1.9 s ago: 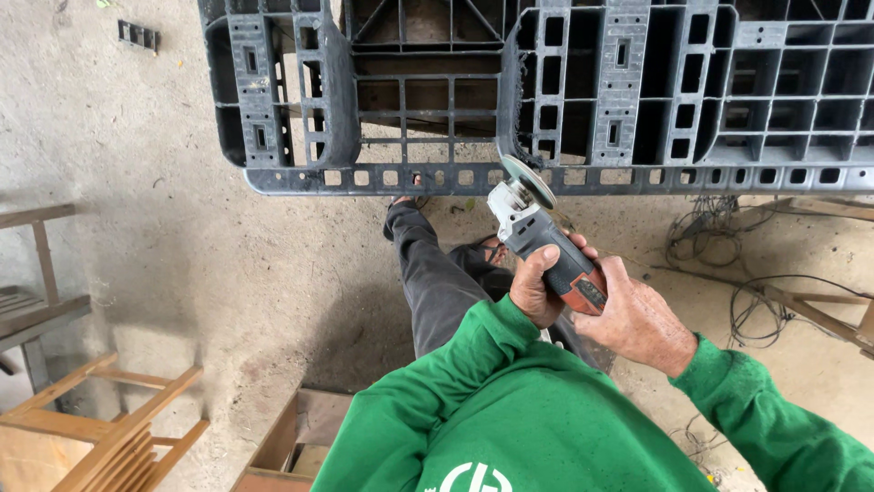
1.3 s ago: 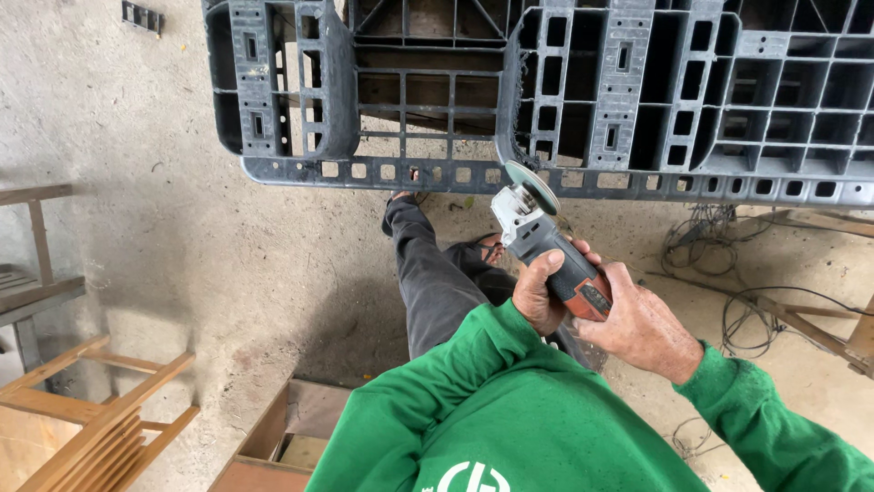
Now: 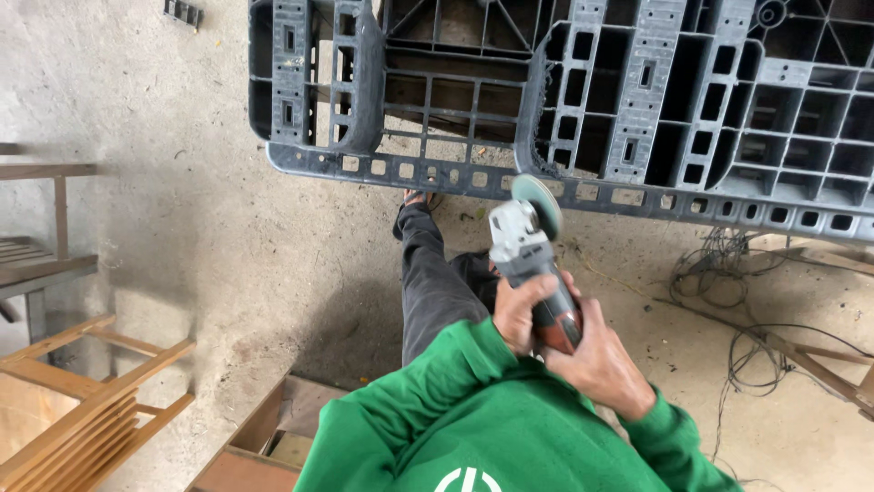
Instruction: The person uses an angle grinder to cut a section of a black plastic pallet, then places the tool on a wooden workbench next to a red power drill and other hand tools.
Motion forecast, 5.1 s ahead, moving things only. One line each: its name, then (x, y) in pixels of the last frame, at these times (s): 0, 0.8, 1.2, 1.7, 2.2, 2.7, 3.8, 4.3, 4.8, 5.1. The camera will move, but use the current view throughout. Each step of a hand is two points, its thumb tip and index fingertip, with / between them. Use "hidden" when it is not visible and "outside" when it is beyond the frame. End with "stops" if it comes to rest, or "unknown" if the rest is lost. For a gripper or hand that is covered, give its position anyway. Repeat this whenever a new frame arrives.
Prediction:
orange and grey angle grinder: (533, 269) (493, 232) (451, 198) (371, 139) (374, 103) (376, 75) (390, 79) (397, 63) (405, 57) (408, 53)
left hand: (549, 282)/(555, 270) (510, 239)/(514, 239) (463, 211)/(466, 200) (355, 135)/(405, 148) (395, 109)/(402, 121) (397, 75)/(403, 93) (409, 71)/(413, 96) (422, 60)/(421, 77) (432, 48)/(430, 62) (433, 49)/(434, 67)
right hand: (547, 350)/(577, 298) (483, 311)/(521, 264) (439, 287)/(475, 251) (358, 210)/(365, 202) (345, 161)/(369, 143) (378, 140)/(371, 138) (396, 138)/(386, 139) (402, 120)/(391, 125) (411, 112)/(398, 123) (414, 107)/(402, 116)

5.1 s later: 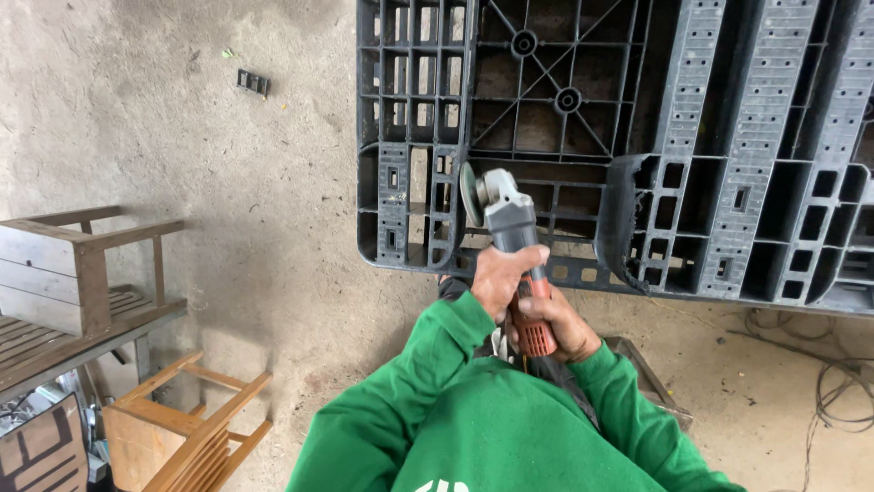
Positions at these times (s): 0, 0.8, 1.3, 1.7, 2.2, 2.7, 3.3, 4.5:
orange and grey angle grinder: (515, 247) (515, 244) (511, 221) (513, 244) (513, 262) (514, 262) (513, 243) (520, 298)
left hand: (542, 251)/(538, 255) (540, 247)/(535, 250) (536, 230)/(528, 241) (537, 252)/(533, 256) (539, 270)/(531, 271) (539, 269)/(532, 275) (538, 248)/(536, 261) (545, 298)/(541, 304)
right hand: (526, 303)/(507, 296) (523, 299)/(504, 293) (519, 282)/(500, 277) (519, 304)/(502, 293) (519, 320)/(500, 311) (521, 322)/(502, 315) (528, 299)/(510, 293) (538, 352)/(516, 346)

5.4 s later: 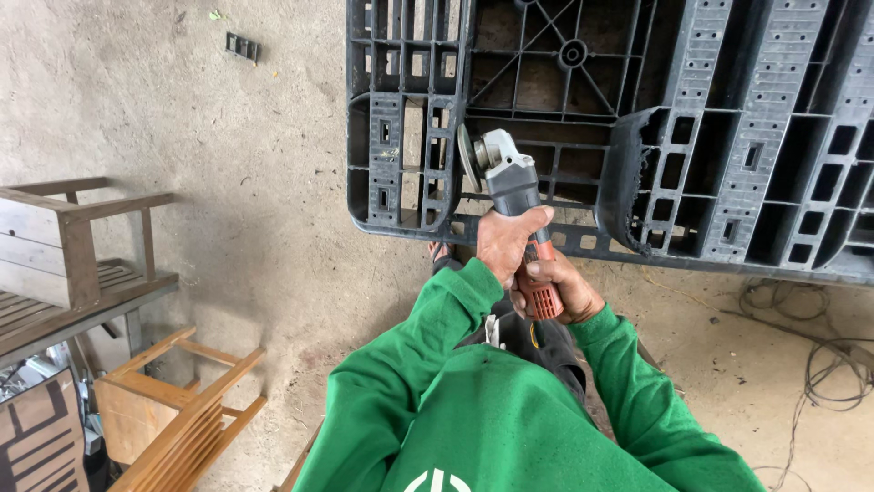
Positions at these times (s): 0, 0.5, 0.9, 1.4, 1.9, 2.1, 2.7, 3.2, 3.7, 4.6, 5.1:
orange and grey angle grinder: (518, 210) (495, 246) (479, 287) (463, 329) (433, 367) (430, 368) (463, 302) (478, 210) (476, 274) (479, 232) (484, 228)
left hand: (545, 210)/(541, 218) (521, 249)/(516, 256) (503, 293)/(499, 296) (485, 342)/(480, 343) (450, 384)/(449, 378) (448, 385)/(445, 380) (485, 312)/(484, 310) (506, 214)/(503, 222) (497, 282)/(493, 284) (507, 240)/(503, 237) (510, 229)/(505, 226)
right hand: (533, 266)/(512, 259) (507, 304)/(489, 293) (488, 346)/(472, 334) (466, 390)/(453, 372) (427, 424)/(418, 399) (424, 424)/(415, 400) (468, 358)/(455, 343) (484, 270)/(470, 264) (475, 335)/(462, 326) (488, 301)/(473, 296) (492, 290)/(478, 285)

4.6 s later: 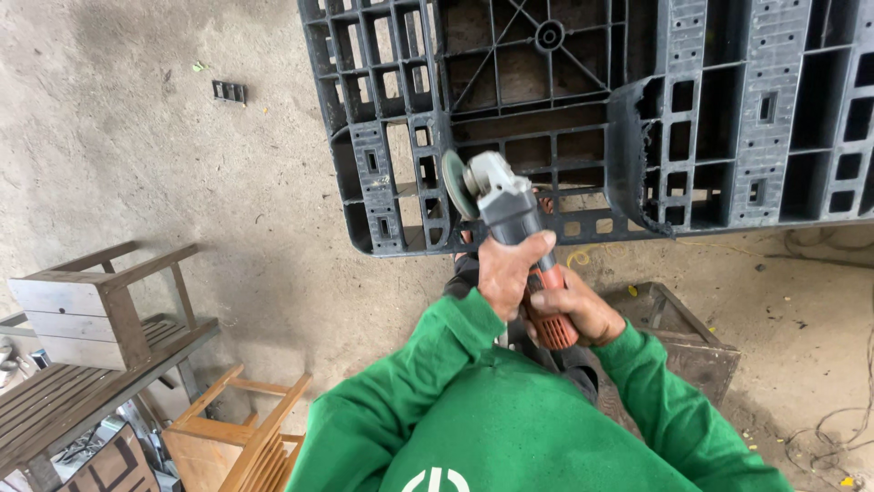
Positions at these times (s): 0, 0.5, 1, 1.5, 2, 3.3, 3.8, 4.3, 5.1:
orange and grey angle grinder: (516, 235) (520, 230) (520, 230) (507, 204) (506, 180) (517, 233) (508, 190) (508, 215) (499, 184)
left hand: (547, 238)/(541, 235) (547, 226)/(540, 224) (549, 220)/(547, 219) (538, 206)/(537, 206) (535, 182)/(533, 191) (544, 226)/(540, 221) (537, 185)/(536, 197) (533, 209)/(533, 209) (527, 174)/(526, 183)
right hand: (540, 301)/(521, 297) (541, 289)/(524, 285) (544, 287)/(526, 287) (533, 265)/(516, 266) (527, 242)/(509, 241) (544, 285)/(522, 287) (540, 240)/(521, 254) (537, 262)/(517, 263) (526, 234)/(505, 235)

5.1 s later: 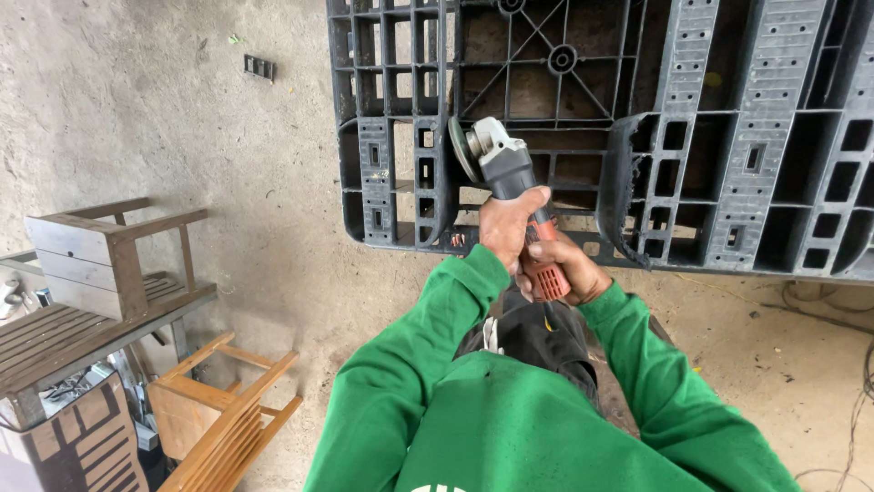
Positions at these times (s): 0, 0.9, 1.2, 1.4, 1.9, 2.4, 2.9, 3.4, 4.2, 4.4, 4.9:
orange and grey angle grinder: (515, 194) (470, 349) (448, 363) (436, 361) (426, 357) (426, 347) (420, 299) (411, 271) (412, 272) (415, 273) (418, 290)
left hand: (545, 189)/(542, 198) (490, 363)/(488, 365) (467, 376)/(466, 375) (453, 376)/(452, 373) (439, 380)/(435, 377) (435, 373)/(431, 368) (427, 322)/(420, 320) (415, 296)/(417, 287) (414, 295)/(418, 287) (421, 295)/(419, 292) (433, 307)/(432, 305)
right hand: (536, 247)/(514, 246) (474, 408)/(463, 390) (445, 420)/(437, 400) (432, 418)/(426, 397) (411, 411)/(404, 391) (400, 396)/(394, 373) (383, 339)/(377, 317) (365, 306)/(366, 280) (366, 309)/(363, 287) (376, 318)/(374, 300) (396, 345)/(390, 333)

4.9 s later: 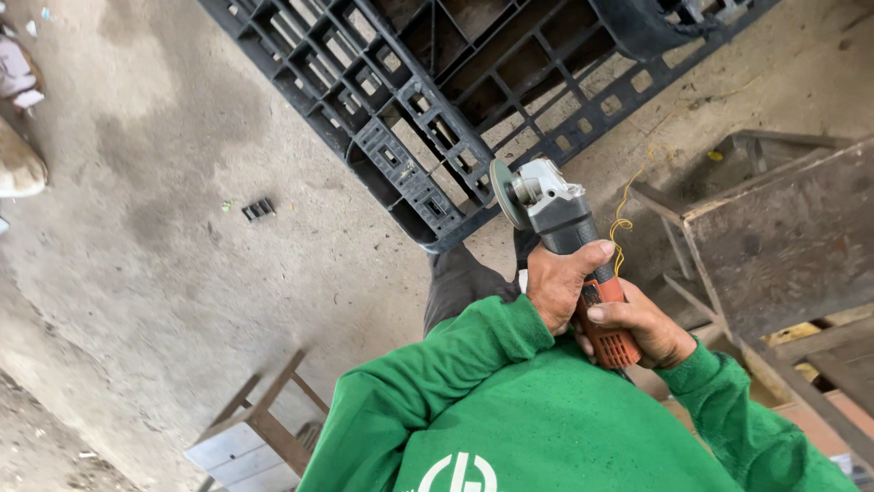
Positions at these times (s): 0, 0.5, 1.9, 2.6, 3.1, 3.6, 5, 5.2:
orange and grey angle grinder: (571, 249) (570, 240) (567, 253) (513, 260) (469, 256) (508, 217) (534, 76) (527, 38)
left hand: (604, 247)/(597, 250) (600, 232)/(601, 245) (602, 258)/(595, 258) (535, 281)/(526, 269) (486, 276)/(488, 261) (537, 223)/(530, 227) (553, 48)/(559, 65) (555, 2)/(559, 20)
right hand: (597, 313)/(574, 312) (610, 302)/(588, 307) (591, 319)/(561, 314) (496, 322)/(475, 299) (447, 317)/(427, 294) (515, 286)/(489, 276) (583, 117)/(568, 135) (575, 73)/(560, 101)

